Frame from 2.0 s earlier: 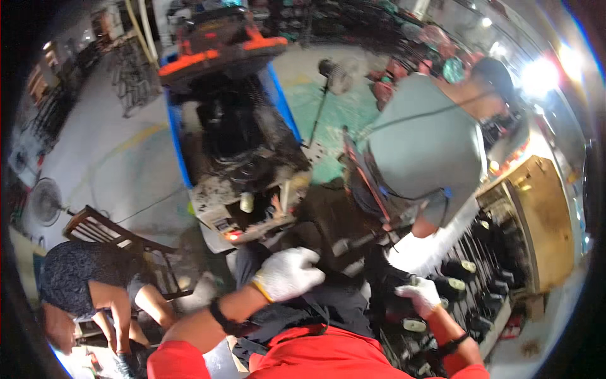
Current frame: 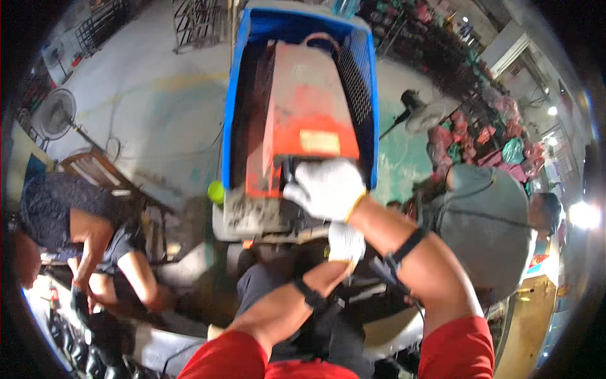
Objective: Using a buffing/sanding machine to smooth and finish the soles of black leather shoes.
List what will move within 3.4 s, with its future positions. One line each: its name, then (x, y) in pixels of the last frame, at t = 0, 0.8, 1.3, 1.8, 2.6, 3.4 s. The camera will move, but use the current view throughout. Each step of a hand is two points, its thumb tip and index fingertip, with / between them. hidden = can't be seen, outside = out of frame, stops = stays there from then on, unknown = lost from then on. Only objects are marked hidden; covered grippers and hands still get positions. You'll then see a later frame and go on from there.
orange machine lid with black handle: (303, 118) (345, 151) (345, 151) (345, 151) (326, 125) (302, 157)
black leather shoe: hidden (351, 377) outside (372, 355) hidden hidden
left hand: (374, 225)/(365, 219) (254, 271)/(253, 282) (290, 294)/(287, 284) (294, 295)/(292, 283) (363, 227)/(365, 234) (332, 275)/(332, 265)
right hand: (302, 190)/(322, 181) outside outside outside/(381, 369) (315, 189)/(341, 188) (324, 204)/(338, 182)

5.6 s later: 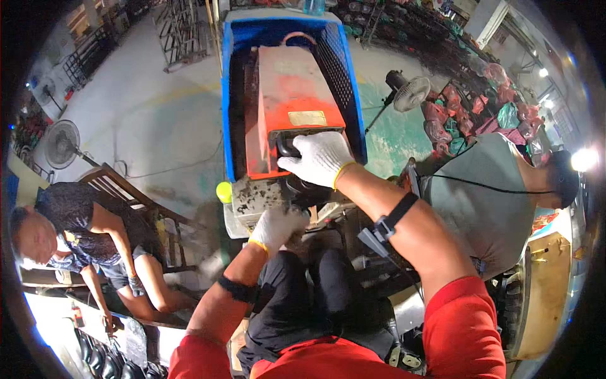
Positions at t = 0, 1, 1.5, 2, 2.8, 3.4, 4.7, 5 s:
orange machine lid with black handle: (295, 109) (296, 39) (305, 32) (314, 25) (314, 25) (286, 39) (293, 104) (293, 104)
black leather shoe: hidden hidden hidden (385, 316) (368, 159) (295, 99) hidden hidden
left hand: (303, 219)/(298, 227) (178, 303)/(180, 271) (243, 328)/(242, 320) (241, 274)/(241, 269) (338, 201)/(313, 149) (300, 117)/(278, 96) (306, 242)/(308, 240) (235, 249)/(237, 250)
right hand: (281, 162)/(299, 154) (330, 18)/outside (354, 265)/(354, 246) (378, 343)/(393, 336) (391, 202)/(391, 192) outside (354, 266)/(366, 247) (410, 357)/(409, 360)

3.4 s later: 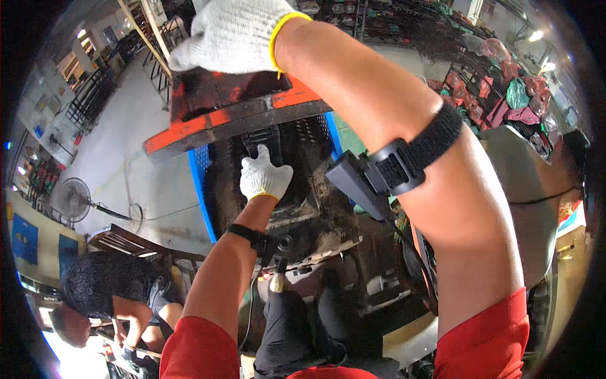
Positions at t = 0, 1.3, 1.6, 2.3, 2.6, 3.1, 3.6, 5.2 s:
orange machine lid with black handle: (237, 99) (265, 168) (265, 168) (265, 168) (265, 168) (265, 168) (265, 168) (262, 156)
left hand: (282, 171)/(258, 150) (308, 291)/(312, 288) (239, 300)/(242, 301) (289, 295)/(291, 292) (291, 294)/(294, 290) (294, 299)/(292, 286) (260, 302)/(254, 288) (298, 263)/(299, 265)
right hand: (176, 67)/(208, 47) (333, 334)/(344, 320) outside outside outside outside (373, 342)/(379, 339) (259, 228)/(275, 215)

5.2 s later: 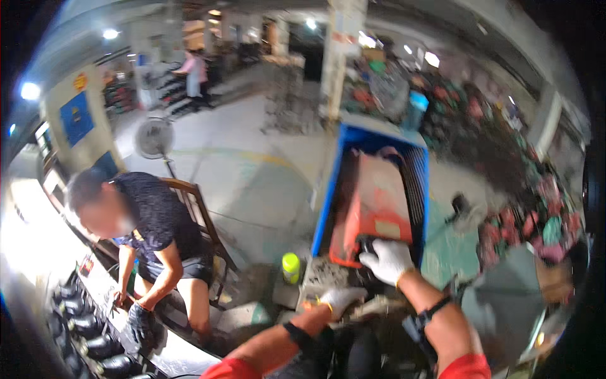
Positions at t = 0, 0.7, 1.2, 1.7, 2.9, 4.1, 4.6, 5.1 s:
orange machine lid with black handle: (377, 210) (398, 151) (403, 138) (403, 138) (403, 138) (393, 185) (376, 202) (399, 221)
black leather shoe: hidden (363, 215) (201, 332) (167, 364) hidden hidden hidden hidden
left hand: (363, 298)/(360, 301) (365, 220)/(358, 210) (176, 354)/(184, 343) outside (417, 316)/(398, 269) (354, 270)/(341, 266) (399, 295)/(392, 297) (284, 304)/(283, 304)
right hand: (362, 256)/(373, 253) (401, 123)/(413, 123) (376, 243)/(383, 219) (386, 359)/(400, 332) (450, 302)/(448, 299) (382, 194)/(388, 189) (359, 251)/(377, 248) outside

